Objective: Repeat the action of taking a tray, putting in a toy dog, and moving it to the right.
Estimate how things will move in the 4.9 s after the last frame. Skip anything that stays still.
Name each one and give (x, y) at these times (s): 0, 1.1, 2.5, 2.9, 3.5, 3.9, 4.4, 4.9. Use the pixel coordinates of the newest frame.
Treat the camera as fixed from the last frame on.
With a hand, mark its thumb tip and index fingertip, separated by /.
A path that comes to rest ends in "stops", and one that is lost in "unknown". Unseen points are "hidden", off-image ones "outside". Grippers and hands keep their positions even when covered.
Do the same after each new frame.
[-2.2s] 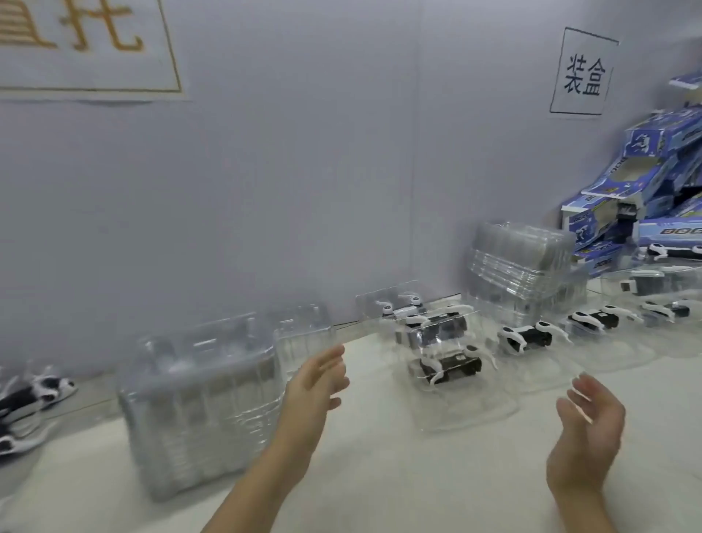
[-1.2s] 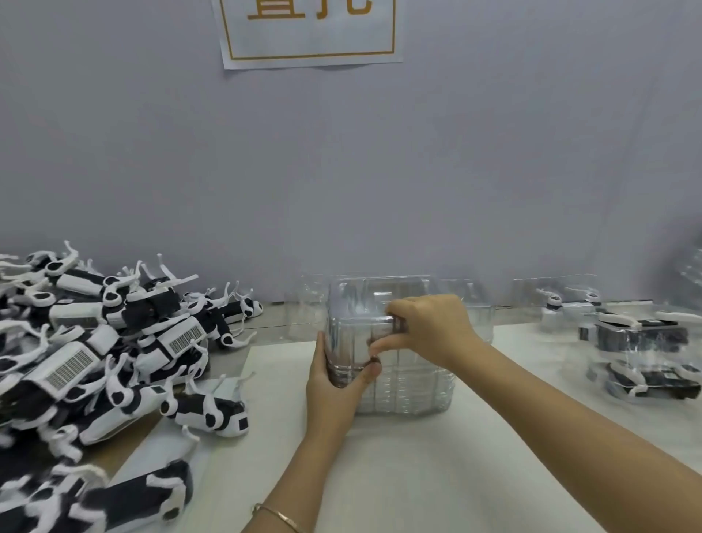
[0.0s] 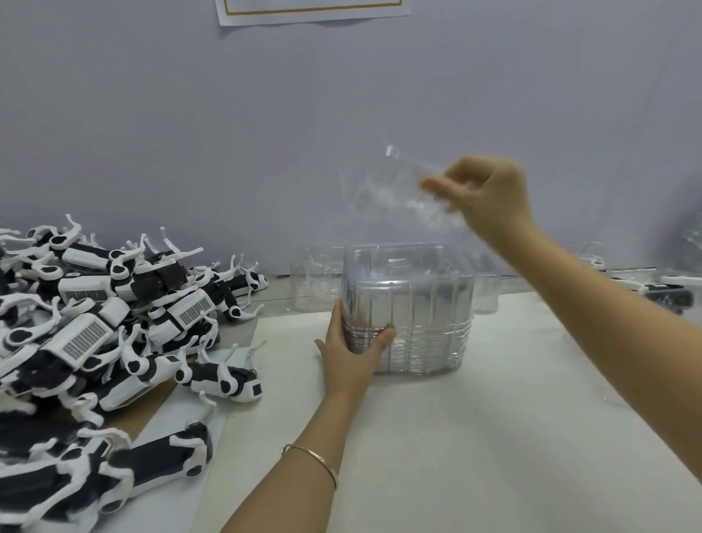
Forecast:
clear plastic tray: (411, 203) (388, 389) (354, 461) (407, 481) (403, 457) (404, 453) (401, 451) (396, 448)
black and white toy dog: (72, 347) hidden (513, 384) (487, 392) (434, 375) (400, 398) (391, 414) (392, 424)

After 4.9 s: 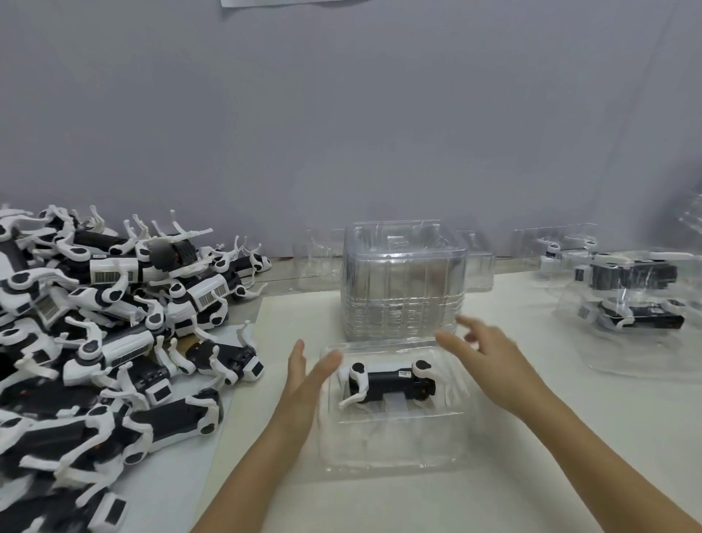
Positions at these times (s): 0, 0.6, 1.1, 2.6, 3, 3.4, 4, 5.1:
clear plastic tray: (393, 404) (388, 343) (460, 306) (446, 359) (605, 391) outside outside hidden
black and white toy dog: (389, 384) (385, 338) (430, 312) (446, 355) (609, 390) outside outside hidden
left hand: (352, 372)/(326, 328) (359, 341)/(318, 292) (377, 337)/(360, 276) (412, 338)/(364, 307) (540, 335)/(551, 362) outside/(622, 366) (687, 393)/(692, 367) (402, 301)/(346, 269)
right hand: (432, 335)/(440, 316) (420, 340)/(445, 290) (429, 350)/(377, 349) (475, 332)/(494, 290) (627, 348)/(638, 333) outside outside (370, 266)/(394, 244)

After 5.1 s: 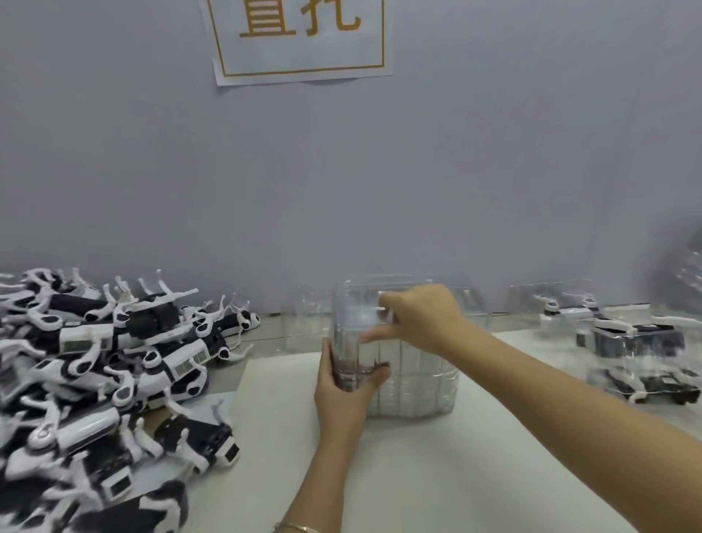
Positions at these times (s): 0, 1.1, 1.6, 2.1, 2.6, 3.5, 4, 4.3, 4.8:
clear plastic tray: (395, 302) (343, 497) (343, 497) (343, 497) outside outside outside outside outside
black and white toy dog: (175, 365) hidden hidden (417, 426) (464, 432) (395, 439) (371, 484) (368, 504) (376, 502)

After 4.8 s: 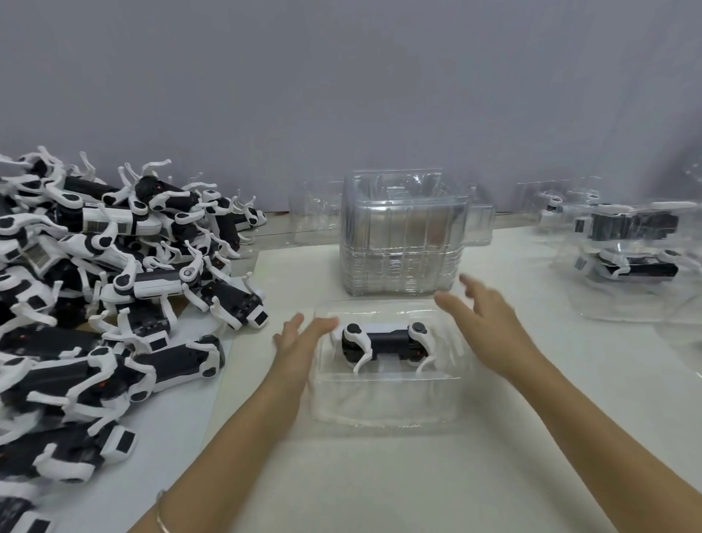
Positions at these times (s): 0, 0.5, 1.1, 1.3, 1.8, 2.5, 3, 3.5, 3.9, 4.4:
clear plastic tray: (389, 368) (391, 300) (404, 288) (420, 298) (474, 306) (412, 307) (413, 324) (503, 365) (664, 372) outside
black and white toy dog: (386, 343) (387, 293) (411, 288) (412, 290) (438, 284) (413, 297) (410, 319) (501, 352) (664, 361) outside
left hand: (340, 332)/(323, 301) (368, 296)/(321, 243) (294, 254)/(295, 223) (327, 266)/(343, 249) (450, 303)/(444, 283) (401, 296)/(343, 235) (390, 299)/(332, 266) (445, 318)/(427, 289) (609, 319)/(562, 294) outside/(627, 289)
right hand: (428, 293)/(441, 273) (425, 299)/(459, 239) (437, 301)/(413, 297) (431, 311)/(387, 317) (435, 306)/(396, 314) (450, 308)/(486, 254) (446, 305)/(464, 266) (651, 311)/(656, 280) outside outside

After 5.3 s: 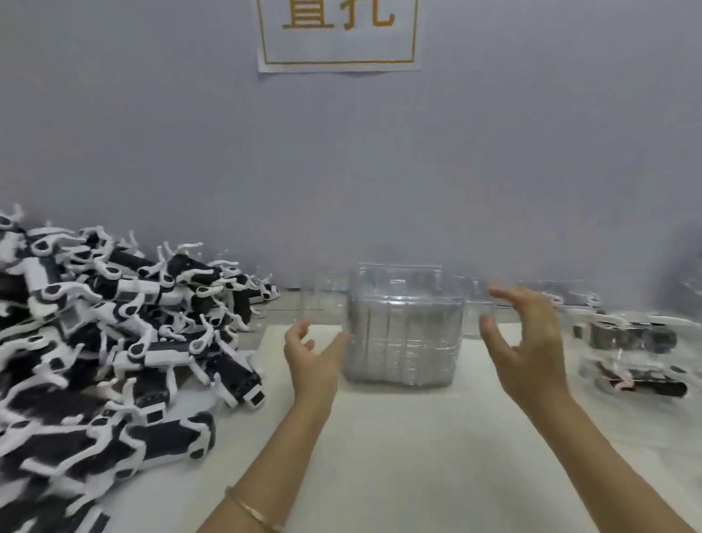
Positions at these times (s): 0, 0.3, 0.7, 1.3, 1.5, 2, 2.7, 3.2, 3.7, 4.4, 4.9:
clear plastic tray: hidden (396, 289) (398, 286) (398, 328) (382, 444) (388, 460) (388, 460) (350, 456) (309, 494) (392, 467) (390, 458)
black and white toy dog: (234, 379) (234, 379) (234, 379) (234, 379) (242, 370) (271, 339) (449, 349) (458, 394) (454, 387) (406, 395) (380, 418)
left hand: (346, 332)/(312, 319) (405, 354)/(359, 301) (404, 340)/(348, 305) (318, 349)/(311, 314) (271, 382)/(276, 342) (304, 342)/(286, 314) (344, 352)/(364, 328) (345, 517)/(298, 467) outside/(289, 415) (372, 491)/(341, 385) (363, 475)/(335, 383)
right hand: (482, 310)/(489, 291) (378, 325)/(406, 301) (381, 316)/(416, 304) (377, 407)/(414, 378) (361, 487)/(394, 457) (415, 405)/(413, 375) (442, 360)/(442, 367) (457, 391)/(467, 357) (453, 401)/(464, 350) (411, 401)/(394, 371) (383, 430)/(370, 401)

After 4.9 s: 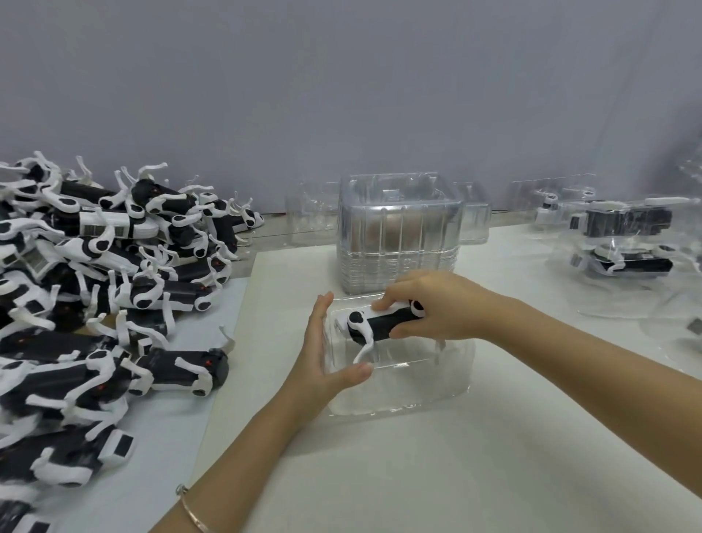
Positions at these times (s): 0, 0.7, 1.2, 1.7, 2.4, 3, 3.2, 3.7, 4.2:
clear plastic tray: (397, 354) (392, 343) (391, 346) (400, 308) (487, 269) (465, 292) (425, 302) (395, 298) (395, 312)
black and white toy dog: (384, 321) (381, 323) (388, 325) (401, 299) (460, 268) (436, 283) (446, 282) (393, 285) (395, 312)
left hand: (374, 370)/(336, 294) (375, 365)/(335, 290) (351, 309)/(320, 290) (376, 308)/(325, 257) (370, 263)/(344, 217) (455, 298)/(445, 269) (359, 301)/(364, 254) (377, 298)/(327, 245) (366, 311)/(316, 269)
right hand: (388, 331)/(372, 307) (387, 327)/(376, 311) (444, 289)/(459, 274) (437, 310)/(460, 266) (470, 295)/(423, 301) (472, 294)/(415, 308) (486, 288)/(478, 276) (425, 291)/(458, 246) (431, 293)/(440, 262)

